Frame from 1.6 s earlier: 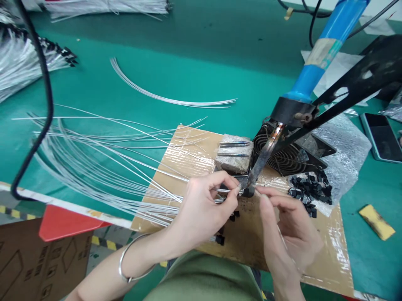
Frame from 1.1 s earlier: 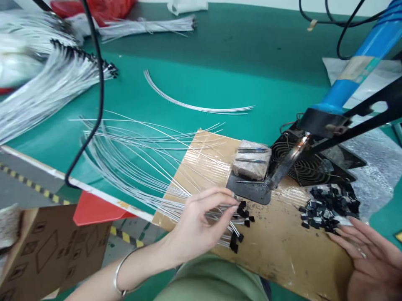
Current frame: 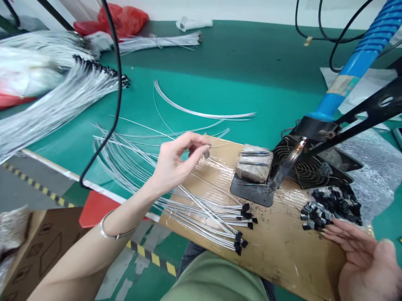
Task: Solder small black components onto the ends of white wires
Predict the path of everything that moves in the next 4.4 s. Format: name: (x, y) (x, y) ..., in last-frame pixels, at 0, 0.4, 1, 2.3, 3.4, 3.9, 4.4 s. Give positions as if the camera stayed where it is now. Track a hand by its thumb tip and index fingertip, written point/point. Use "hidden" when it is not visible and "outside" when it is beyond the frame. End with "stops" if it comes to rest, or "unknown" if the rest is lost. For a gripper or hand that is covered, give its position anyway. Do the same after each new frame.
thin solder wire: hidden hidden (291, 257) (289, 255) (330, 266) (329, 258) (301, 248)
pair of white wires: (151, 146) (169, 173) (178, 169) (182, 175) (191, 177) stops
small black component: hidden hidden hidden hidden (303, 217) (300, 218) (263, 211)
left hand: (207, 148)/(207, 149) (224, 222)/(221, 234) (239, 214)/(232, 225) (249, 224)/(246, 232) (255, 211)/(251, 219) (252, 205)/(248, 215) (259, 206)/(255, 216)
right hand: (376, 234)/(341, 233) (332, 236)/(313, 233) (255, 227)/(255, 239) (254, 226)/(254, 243) (305, 221)/(304, 222) (300, 216)/(295, 217) (267, 209)/(260, 206)

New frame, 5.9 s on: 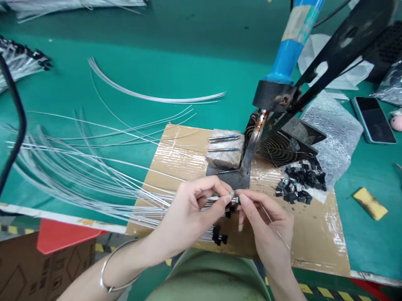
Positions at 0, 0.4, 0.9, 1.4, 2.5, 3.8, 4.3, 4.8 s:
thin solder wire: (271, 222) (271, 222) (269, 208) (272, 220) stops
small black component: (236, 200) (237, 200) (239, 196) (239, 189) (239, 183) (240, 180) stops
left hand: (234, 195)/(232, 208) (234, 194)/(233, 208) (233, 192)/(232, 203) (231, 187)/(231, 196) (231, 181)/(232, 189) stops
right hand: (239, 195)/(236, 196) (241, 194)/(238, 193) (264, 194)/(243, 186) (264, 197)/(260, 214) (253, 192)/(255, 205) stops

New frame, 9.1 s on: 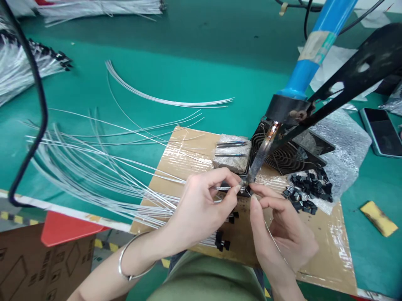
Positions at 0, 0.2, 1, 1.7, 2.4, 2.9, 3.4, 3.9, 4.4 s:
thin solder wire: (269, 232) (267, 232) (266, 232) (267, 232) (267, 232) (299, 216) (277, 242) (273, 244) (274, 244)
pair of white wires: (156, 172) (156, 172) (156, 173) (155, 173) (156, 173) (154, 176) (155, 180) (151, 188) (152, 191)
small black component: (246, 190) (246, 190) (246, 190) (246, 191) (246, 190) (240, 194) (239, 210) (235, 212) (236, 213)
left hand: (236, 187)/(239, 194) (236, 188)/(239, 196) (238, 187)/(241, 196) (238, 189)/(240, 198) (238, 188)/(240, 197) (232, 192)/(232, 201) (232, 205)/(231, 214) (227, 207)/(227, 216) (228, 206)/(225, 215)
right hand: (252, 202)/(253, 208) (250, 203)/(252, 207) (250, 200)/(251, 203) (250, 200)/(251, 204) (250, 201)/(251, 204) (323, 207)/(281, 199) (245, 205)/(241, 219) (240, 206)/(239, 220) (240, 206)/(237, 222)

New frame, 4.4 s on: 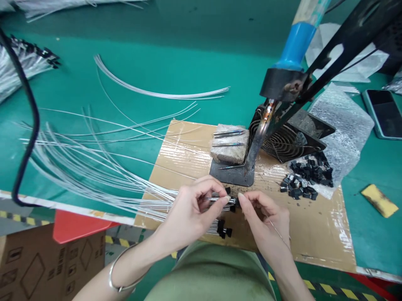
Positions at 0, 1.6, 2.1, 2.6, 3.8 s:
thin solder wire: (274, 229) hidden hidden hidden (314, 217)
pair of white wires: hidden hidden hidden (126, 111) (81, 149)
left hand: (228, 195)/(225, 204) (155, 111)/(162, 111) (173, 114)/(170, 111) (172, 90)/(166, 86) (181, 169)/(180, 184)
right hand: (239, 194)/(238, 210) (319, 198)/(307, 216) unknown

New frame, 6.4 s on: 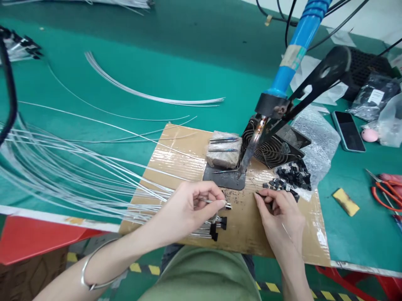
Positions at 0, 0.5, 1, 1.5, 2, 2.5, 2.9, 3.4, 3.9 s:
thin solder wire: (285, 229) (280, 230) (278, 231) (276, 228) (270, 220) (268, 222) (273, 229) (267, 222) (266, 217)
pair of white wires: (135, 172) (136, 172) (136, 169) (139, 168) (141, 167) (144, 166) (144, 166) (144, 164) (145, 162)
small black component: (258, 194) (248, 205) (245, 207) (242, 206) (235, 200) (234, 200) (236, 195) (236, 189) (236, 182)
left hand: (229, 204)/(220, 210) (227, 199)/(226, 209) (227, 199)/(224, 207) (230, 196)/(227, 204) (231, 196)/(229, 204) (233, 196)/(229, 206) (231, 191)/(229, 200) (233, 185)/(229, 193) (232, 179)/(230, 185)
right hand: (259, 192)/(259, 195) (248, 205)/(249, 205) (246, 204)/(245, 210) (245, 203)/(243, 205) (239, 195)/(237, 197) (237, 195)/(234, 197) (265, 198)/(259, 184) (251, 201)/(250, 211) (252, 192)/(251, 206)

